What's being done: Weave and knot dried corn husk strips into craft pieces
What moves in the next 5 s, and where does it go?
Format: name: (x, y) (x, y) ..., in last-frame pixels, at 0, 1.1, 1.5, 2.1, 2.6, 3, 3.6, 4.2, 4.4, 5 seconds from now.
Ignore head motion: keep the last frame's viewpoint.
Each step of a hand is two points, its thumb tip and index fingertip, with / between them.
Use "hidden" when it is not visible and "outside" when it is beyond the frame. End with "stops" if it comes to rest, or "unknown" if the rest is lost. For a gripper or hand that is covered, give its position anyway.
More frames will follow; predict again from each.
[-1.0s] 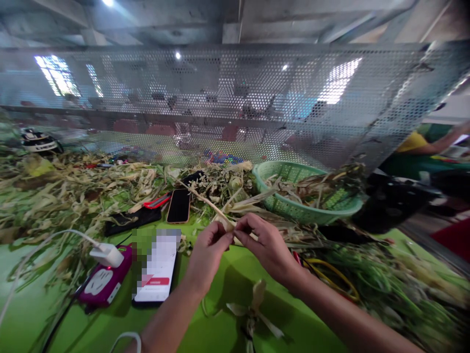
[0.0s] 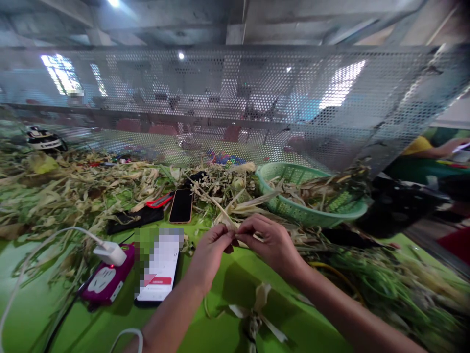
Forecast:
pale folded corn husk strip: (225, 218) (228, 214) (236, 216) (239, 216) (238, 217) (232, 218) (224, 220) (228, 216) (233, 218) (236, 218)
left hand: (236, 233)/(239, 238) (237, 231)/(237, 238) (239, 238)/(238, 246) (237, 236)/(233, 245) (236, 235)/(232, 243) (232, 232)/(230, 240) (231, 236)/(226, 239) (237, 233)/(236, 238) (238, 235)/(238, 240) (234, 235)/(230, 243)

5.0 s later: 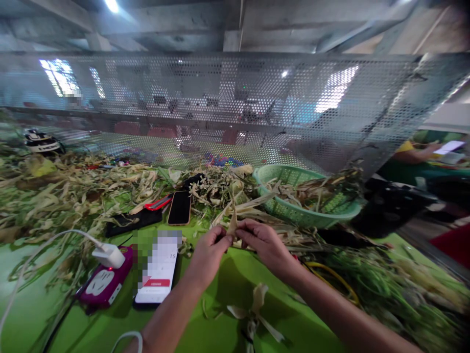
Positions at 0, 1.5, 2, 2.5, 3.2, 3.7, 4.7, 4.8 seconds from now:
scissors with red and yellow handles: (322, 274) (322, 274) (322, 274) (322, 274) (322, 274) (322, 274) (320, 288) (317, 282)
left hand: (232, 236)/(228, 244) (226, 231)/(226, 236) (235, 232)/(234, 233) (231, 229)/(230, 233) (227, 230)/(226, 231) stops
right hand: (235, 231)/(233, 235) (231, 237)/(234, 237) (235, 228)/(240, 235) (231, 231)/(237, 233) (228, 226)/(233, 232) (234, 234)/(229, 233) (341, 303)/(314, 269) (341, 302)/(311, 263)

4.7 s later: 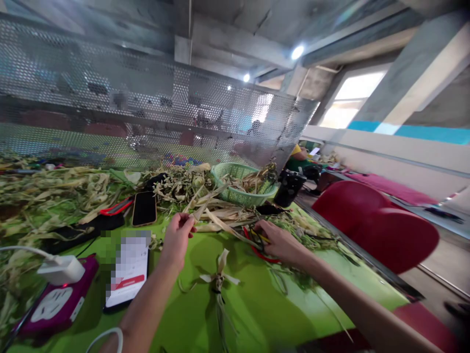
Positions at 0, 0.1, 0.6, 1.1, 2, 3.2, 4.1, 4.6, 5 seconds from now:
pale folded corn husk strip: (197, 212) (198, 212) (197, 208) (194, 206) stops
knotted corn husk flower with stem: (218, 280) (218, 280) (218, 280) (218, 280) (218, 280) (218, 280) (220, 274) (217, 256) (218, 235)
scissors with red and yellow handles: (258, 242) (257, 238) (255, 232) (230, 242) (220, 238) (238, 212) stops
long corn husk strip with bent tip: (220, 222) (220, 222) (247, 209) (223, 220) (218, 214) (226, 202) stops
left hand: (198, 216)/(193, 219) (197, 215)/(193, 219) (193, 214)/(190, 218) (191, 212)/(187, 215) (193, 213)/(190, 218) (198, 216)/(198, 218) (222, 274)/(222, 269) (216, 251)/(218, 251) (219, 237)/(213, 229)
right hand: (269, 247)/(255, 232) (269, 246)/(253, 228) (252, 242)/(242, 219) (225, 252)/(215, 222) (211, 241)/(207, 234) (200, 221)/(201, 221) (231, 220)/(233, 223) (234, 220)/(235, 223) (226, 229)/(229, 233)

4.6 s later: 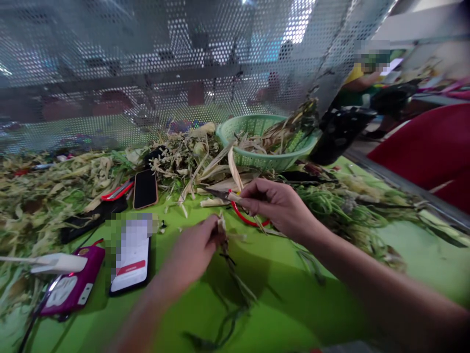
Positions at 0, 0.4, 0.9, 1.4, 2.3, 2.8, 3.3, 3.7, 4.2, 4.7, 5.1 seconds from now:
knotted corn husk flower with stem: (223, 239) (220, 218) (221, 218) (224, 219) (218, 218) (215, 214) (219, 216) (220, 215) (218, 215) (217, 212) (192, 207)
left hand: (220, 236)/(224, 234) (221, 222)/(213, 211) (227, 220)/(224, 213) (229, 219)/(226, 213) (224, 218)/(220, 217) (219, 214)/(218, 210) (224, 216)/(224, 212) (224, 215)/(227, 215) (218, 215)/(218, 216) (220, 212)/(225, 217) (193, 199)/(197, 203)
right hand: (238, 200)/(243, 203) (228, 213)/(234, 215) (230, 216)/(233, 218) (234, 216)/(234, 222) (229, 210)/(234, 217) (220, 216)/(227, 222) (223, 214)/(228, 213) (224, 214)/(227, 212) (220, 221)/(223, 213) (221, 213)/(226, 213) (245, 190)/(244, 183)

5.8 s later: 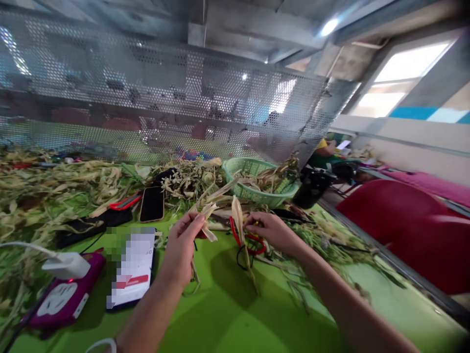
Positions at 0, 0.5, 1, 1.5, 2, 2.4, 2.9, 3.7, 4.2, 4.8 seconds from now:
knotted corn husk flower with stem: (203, 221) (205, 222) (207, 222) (207, 224) (201, 220) (192, 217) (206, 217) (189, 211) (195, 215) (202, 215)
long corn husk strip with bent tip: (241, 230) (237, 231) (237, 231) (230, 211) (214, 213) (199, 252) stops
thin dark binding wire: (243, 259) (245, 259) (248, 258) (252, 218) (222, 206) (218, 207) (216, 216) (293, 202) hidden hidden
left hand: (205, 217)/(205, 220) (206, 217)/(206, 221) (207, 217)/(206, 220) (209, 217)/(210, 218) (201, 211)/(204, 214) (195, 208)/(197, 212) (207, 214)/(209, 218) (189, 205)/(190, 211) (195, 208)/(197, 213) (201, 211)/(204, 215)
right hand: (248, 228)/(245, 229) (261, 257)/(258, 262) (257, 257)/(256, 260) (259, 214)/(259, 209) (232, 207)/(232, 199) (224, 206)/(222, 205) (223, 215)/(218, 213) (299, 187)/(300, 185) (259, 202)/(250, 190) (217, 215)/(217, 217)

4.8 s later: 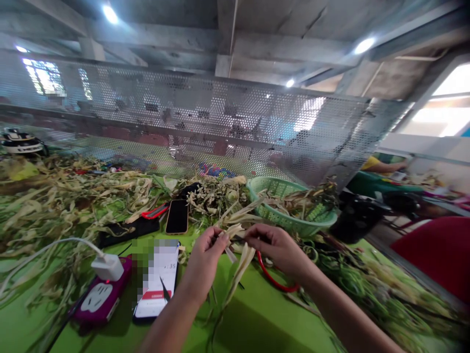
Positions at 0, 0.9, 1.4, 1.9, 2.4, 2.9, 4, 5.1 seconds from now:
knotted corn husk flower with stem: (228, 236) (229, 238) (239, 254) (230, 243) (233, 247) (232, 244) (234, 250) (243, 275)
thin dark binding wire: hidden hidden (245, 255) (233, 243) (236, 250) (234, 246) hidden (256, 259)
left hand: (229, 233)/(231, 237) (228, 236)/(229, 239) (244, 258)/(244, 259) (232, 237)/(230, 238) (233, 248)/(236, 254) (236, 242)/(232, 242) (238, 252)/(240, 256) (256, 284)/(254, 273)
right hand: (244, 239)/(244, 240) (239, 248)/(238, 249) (249, 248)/(250, 250) (239, 249)/(236, 254) (245, 254)/(242, 259) (237, 249)/(241, 257) (239, 254)/(247, 269) (254, 227)/(260, 236)

